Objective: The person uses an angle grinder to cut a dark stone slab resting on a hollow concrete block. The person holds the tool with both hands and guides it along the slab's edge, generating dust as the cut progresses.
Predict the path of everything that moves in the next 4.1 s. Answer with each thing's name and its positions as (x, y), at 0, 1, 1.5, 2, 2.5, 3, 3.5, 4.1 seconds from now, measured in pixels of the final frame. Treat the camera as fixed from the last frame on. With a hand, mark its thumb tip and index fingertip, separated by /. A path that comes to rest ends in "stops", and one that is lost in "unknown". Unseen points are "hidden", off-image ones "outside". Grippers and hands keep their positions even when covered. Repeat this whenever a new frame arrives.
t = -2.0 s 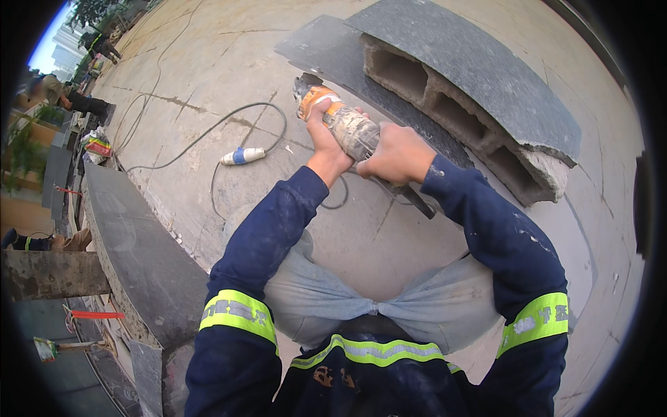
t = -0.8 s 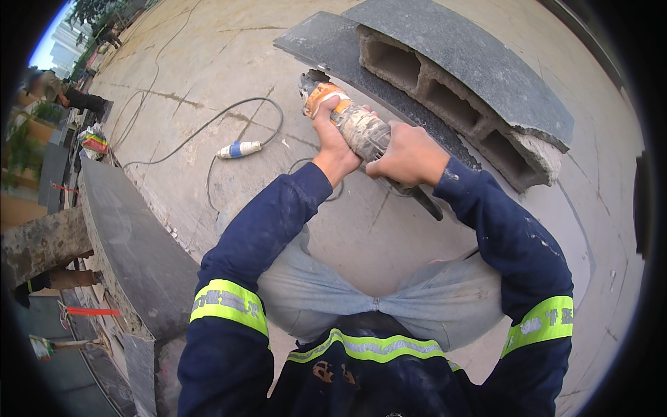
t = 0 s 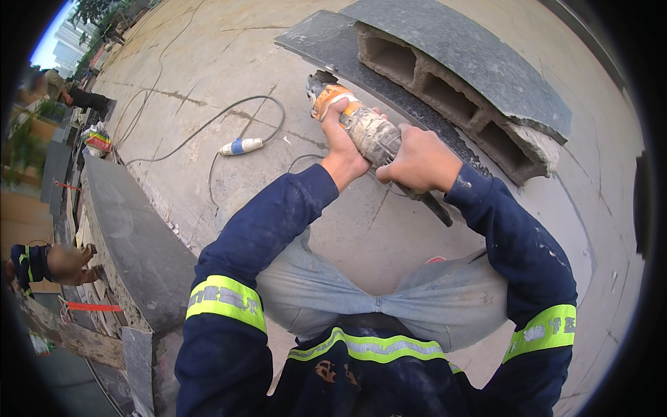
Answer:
orange and gray angle grinder: (369, 131) (355, 120) (350, 114) (355, 120) (367, 130) (372, 137) (371, 133) (358, 121)
left hand: (342, 98)/(370, 107) (330, 88)/(355, 97) (325, 83)/(346, 91) (331, 89)/(355, 98) (341, 97)/(368, 106) (347, 102)/(375, 112) (344, 99)/(371, 108) (332, 90)/(358, 99)
right hand: (383, 177)/(407, 150) (370, 157)/(389, 138) (360, 148)/(380, 128) (369, 160)/(390, 137) (382, 175)/(404, 150) (388, 184)/(410, 156) (384, 178)/(406, 153) (372, 160)/(392, 140)

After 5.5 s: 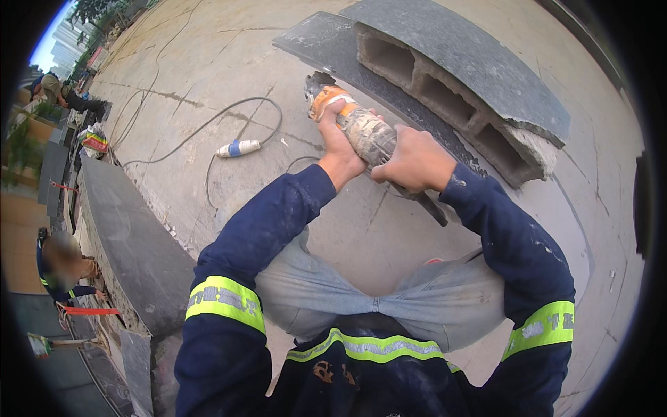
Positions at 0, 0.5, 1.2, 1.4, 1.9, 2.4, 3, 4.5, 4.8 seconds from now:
orange and gray angle grinder: (366, 132) (373, 140) (371, 138) (368, 135) (360, 126) (355, 121) (366, 132) (371, 138) (366, 132)
left hand: (339, 99)/(365, 108) (346, 105)/(375, 114) (345, 103)/(372, 113) (342, 101)/(370, 111) (333, 95)/(359, 104) (331, 91)/(352, 99) (339, 99)/(366, 107) (345, 104)/(372, 113) (339, 98)/(368, 108)
right hand: (379, 176)/(401, 150) (388, 186)/(410, 158) (388, 184)/(408, 159) (384, 180)/(404, 155) (374, 167)/(394, 146) (367, 158)/(387, 137) (380, 174)/(402, 150) (387, 181)/(409, 157) (382, 173)/(401, 151)

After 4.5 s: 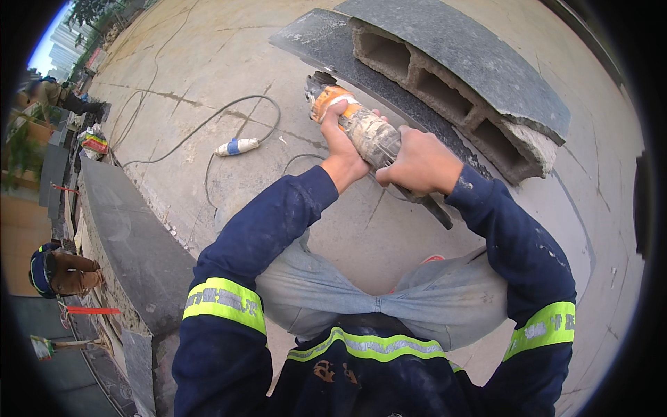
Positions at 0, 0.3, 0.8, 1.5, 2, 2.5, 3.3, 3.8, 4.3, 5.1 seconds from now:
orange and gray angle grinder: (368, 134) (363, 128) (356, 121) (364, 131) (375, 140) (377, 142) (362, 130) (360, 125) (369, 134) (383, 145)
left hand: (341, 100)/(369, 109) (334, 94)/(365, 104) (330, 90)/(356, 99) (338, 97)/(366, 107) (348, 104)/(376, 114) (348, 105)/(379, 116) (333, 96)/(363, 107) (334, 92)/(360, 101) (339, 99)/(369, 109) (352, 107)/(383, 118)
right hand: (384, 178)/(406, 153) (379, 169)/(399, 147) (369, 158)/(389, 137) (379, 175)/(402, 148) (392, 186)/(412, 159) (393, 189)/(414, 162) (375, 173)/(397, 153) (373, 165)/(393, 144) (383, 177)/(404, 154) (397, 193)/(417, 166)

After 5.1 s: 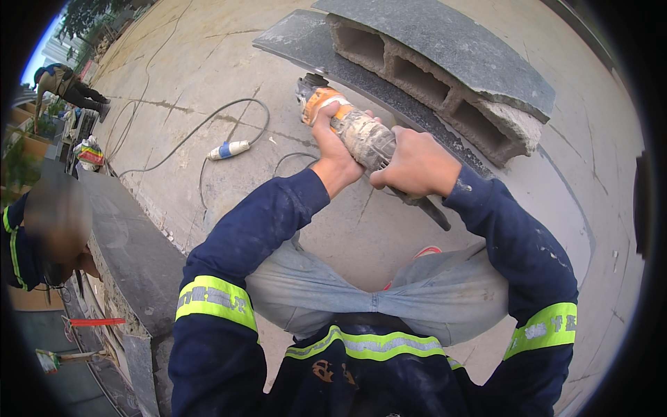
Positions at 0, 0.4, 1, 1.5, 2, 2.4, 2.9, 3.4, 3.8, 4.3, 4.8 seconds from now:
orange and gray angle grinder: (364, 136) (364, 136) (352, 127) (344, 120) (348, 124) (355, 128) (363, 135) (368, 140) (367, 141) (361, 134) (353, 126)
left hand: (331, 101)/(364, 110) (333, 101)/(361, 110) (321, 94)/(352, 103) (317, 90)/(342, 98) (318, 92)/(347, 100) (323, 95)/(353, 105) (332, 100)/(361, 109) (336, 103)/(368, 113) (337, 104)/(367, 114) (329, 98)/(359, 108) (322, 93)/(351, 102)
right hand: (380, 181)/(400, 155) (379, 182)/(402, 156) (367, 169)/(389, 149) (360, 156)/(379, 137) (362, 163)/(383, 137) (370, 169)/(391, 143) (380, 178)/(399, 151) (384, 186)/(406, 158) (383, 186)/(406, 160) (378, 175)/(400, 153) (368, 167)/(388, 142)

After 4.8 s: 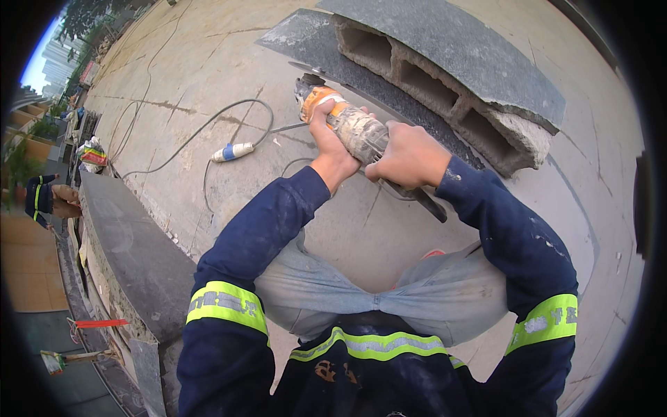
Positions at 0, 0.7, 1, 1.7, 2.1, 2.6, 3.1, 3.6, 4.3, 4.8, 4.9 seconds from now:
orange and gray angle grinder: (360, 132) (360, 133) (367, 140) (380, 152) (379, 151) (367, 141) (358, 130) (364, 136) (380, 150) stops
left hand: (328, 99)/(358, 107) (330, 99)/(360, 107) (334, 103)/(366, 112) (347, 113)/(378, 122) (347, 113)/(375, 122) (335, 105)/(366, 113) (329, 98)/(356, 105) (332, 100)/(362, 110) (347, 112)/(376, 120) stops
right hand: (376, 176)/(395, 150) (375, 178)/(397, 153) (382, 186)/(404, 156) (398, 200)/(419, 171) (394, 200)/(416, 170) (383, 185)/(405, 160) (373, 172)/(394, 147) (377, 178)/(400, 151) (394, 199)/(417, 168) (399, 203)/(420, 175) (398, 203)/(420, 174)

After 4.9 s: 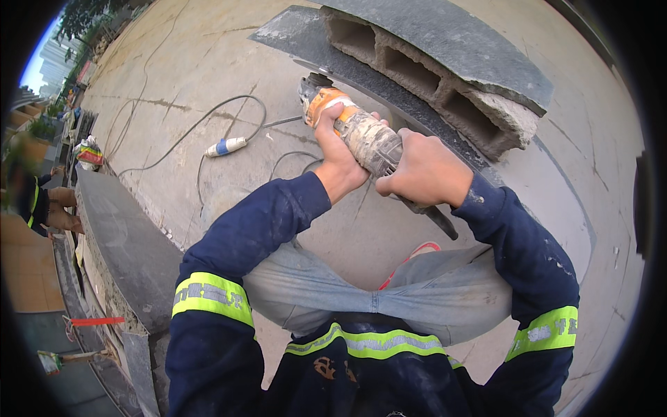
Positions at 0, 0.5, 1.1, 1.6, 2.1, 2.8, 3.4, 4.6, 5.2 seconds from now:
orange and gray angle grinder: (369, 139) (361, 131) (349, 122) (353, 123) (363, 132) (373, 143) (363, 133) (363, 132) (375, 143)
left hand: (336, 102)/(365, 112) (329, 96)/(359, 105) (321, 91)/(348, 99) (323, 90)/(352, 99) (330, 96)/(361, 107) (341, 103)/(371, 114) (331, 97)/(361, 107) (330, 96)/(363, 106) (343, 104)/(370, 114)
right hand: (385, 186)/(407, 160) (376, 175)/(399, 151) (364, 162)/(386, 140) (367, 163)/(390, 141) (377, 179)/(401, 151) (389, 190)/(412, 163) (379, 177)/(401, 153) (377, 176)/(400, 151) (389, 191)/(412, 164)

